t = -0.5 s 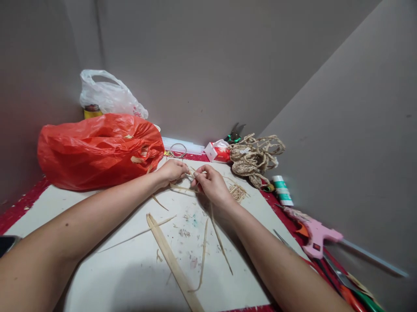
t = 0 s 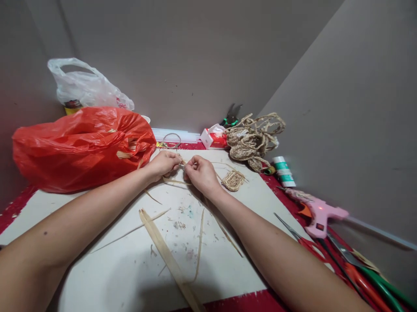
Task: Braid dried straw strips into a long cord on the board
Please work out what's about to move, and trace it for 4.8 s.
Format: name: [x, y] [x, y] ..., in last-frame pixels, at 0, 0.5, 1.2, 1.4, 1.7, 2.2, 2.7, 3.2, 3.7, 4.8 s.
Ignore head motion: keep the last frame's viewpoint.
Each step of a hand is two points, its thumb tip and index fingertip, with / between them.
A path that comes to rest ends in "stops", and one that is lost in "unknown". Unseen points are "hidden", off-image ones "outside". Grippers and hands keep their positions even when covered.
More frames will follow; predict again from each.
right hand: [188, 168]/[188, 170] [189, 167]/[189, 169] [193, 160]/[190, 154] [187, 164]/[185, 161] [190, 163]/[190, 171] [188, 166]/[188, 171] [181, 171]/[180, 181] [181, 176]/[181, 180] [185, 156]/[185, 164] [178, 162]/[185, 164]

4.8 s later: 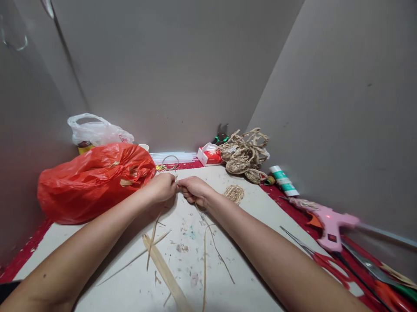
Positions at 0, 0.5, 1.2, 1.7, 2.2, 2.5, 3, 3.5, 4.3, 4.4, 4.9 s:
bunch of straw strips forming a braid: [177, 183] [179, 181] [181, 187] [181, 187] [181, 189] [181, 188] [181, 187] [178, 193] [179, 189] stops
left hand: [178, 186]/[174, 191] [181, 174]/[178, 183] [182, 184]/[182, 192] [181, 187]/[178, 190] [181, 189]/[178, 191] [181, 188]/[178, 190] [182, 187]/[179, 190] [182, 188]/[179, 190] [183, 189]/[177, 190] [182, 190]/[177, 192] [184, 201]/[183, 205]
right hand: [177, 184]/[183, 186] [182, 183]/[185, 183] [183, 187]/[183, 193] [184, 188]/[185, 195] [182, 188]/[185, 195] [183, 189]/[185, 195] [184, 190]/[184, 195] [175, 214]/[182, 223] [179, 187]/[187, 191] [179, 187]/[186, 190] [179, 188]/[189, 187]

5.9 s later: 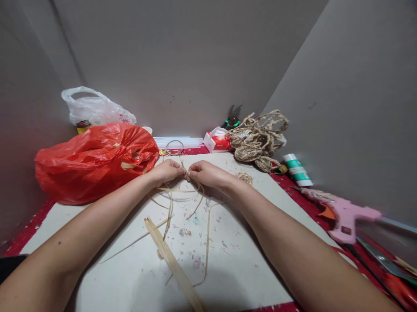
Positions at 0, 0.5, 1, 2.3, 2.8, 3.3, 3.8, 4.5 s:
left hand: [187, 172]/[187, 178] [186, 172]/[185, 177] [187, 171]/[179, 173] [190, 178]/[183, 179] [190, 185]/[187, 189] [184, 164]/[184, 167] [185, 173]/[186, 179] [187, 173]/[182, 176]
right hand: [189, 176]/[190, 181] [189, 176]/[190, 179] [187, 180]/[187, 186] [185, 175]/[191, 176] [184, 176]/[194, 175] [188, 173]/[193, 173] [189, 177]/[191, 180] [188, 178]/[188, 185]

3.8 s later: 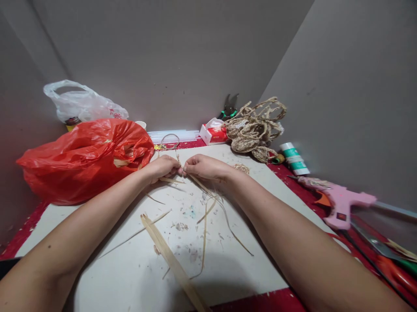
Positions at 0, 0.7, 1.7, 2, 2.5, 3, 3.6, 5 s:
left hand: [180, 168]/[181, 174] [182, 168]/[177, 172] [185, 167]/[183, 172] [186, 167]/[180, 171] [179, 171]/[175, 176] [198, 211]/[188, 214] [183, 168]/[181, 174] [184, 171]/[177, 172]
right hand: [184, 172]/[187, 175] [183, 173]/[183, 180] [177, 163]/[186, 172] [178, 162]/[190, 170] [180, 167]/[182, 171] [180, 170]/[183, 171] [183, 170]/[185, 175] [184, 188]/[187, 196]

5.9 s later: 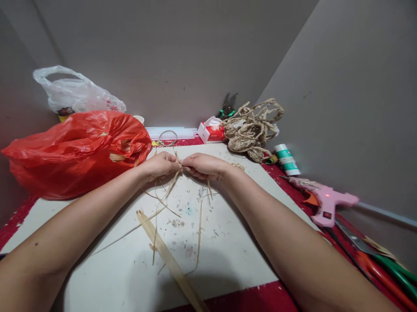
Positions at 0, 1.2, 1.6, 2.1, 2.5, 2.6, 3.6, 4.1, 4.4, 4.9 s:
bunch of straw strips forming a braid: [180, 167] [191, 172] [181, 167] [182, 169] [179, 168] [179, 168] [181, 176] stops
thin straw strip with a bent end: [199, 233] [199, 233] [199, 233] [199, 233] [199, 233] [199, 233] [195, 249] [238, 246] [226, 231] [208, 219]
left hand: [184, 168]/[180, 172] [194, 168]/[187, 178] [182, 162]/[182, 171] [182, 171]/[180, 174] [182, 170]/[175, 172] [182, 170]/[173, 171] [183, 173]/[181, 175] stops
right hand: [179, 165]/[189, 170] [180, 167]/[187, 170] [181, 168]/[185, 171] [185, 172]/[186, 177] [185, 176]/[185, 182] [182, 179]/[181, 183] [199, 228]/[194, 235] [218, 233]/[231, 238] [210, 193]/[213, 197] [189, 212]/[194, 219]

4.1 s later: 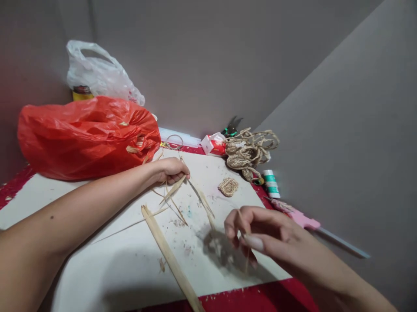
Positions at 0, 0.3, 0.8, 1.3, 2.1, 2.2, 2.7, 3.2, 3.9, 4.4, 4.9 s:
bunch of straw strips forming a braid: [187, 177] [187, 175] [186, 176] [189, 173] [192, 172] [193, 172] [192, 172] [189, 174] [186, 172] [186, 171] [189, 168]
thin straw strip with a bent end: [244, 247] [222, 234] [206, 222] [193, 210] hidden hidden hidden hidden hidden hidden hidden
left hand: [191, 176]/[189, 177] [190, 176]/[189, 177] [191, 175]/[188, 177] [192, 173]/[191, 175] [192, 171]/[190, 174] [192, 171]/[191, 174] [191, 173]/[186, 172] [191, 172]/[183, 171] [191, 172]/[188, 178] [188, 172]/[186, 175] [191, 177]/[192, 181]
right hand: [233, 233]/[241, 238] [215, 198]/[215, 202] [195, 212]/[198, 219] [192, 165]/[195, 169] [195, 171]/[200, 174] [195, 171]/[201, 173] [193, 174]/[197, 180] [189, 175]/[194, 181] [184, 168]/[189, 179] [187, 170]/[190, 173] [188, 169]/[197, 172]

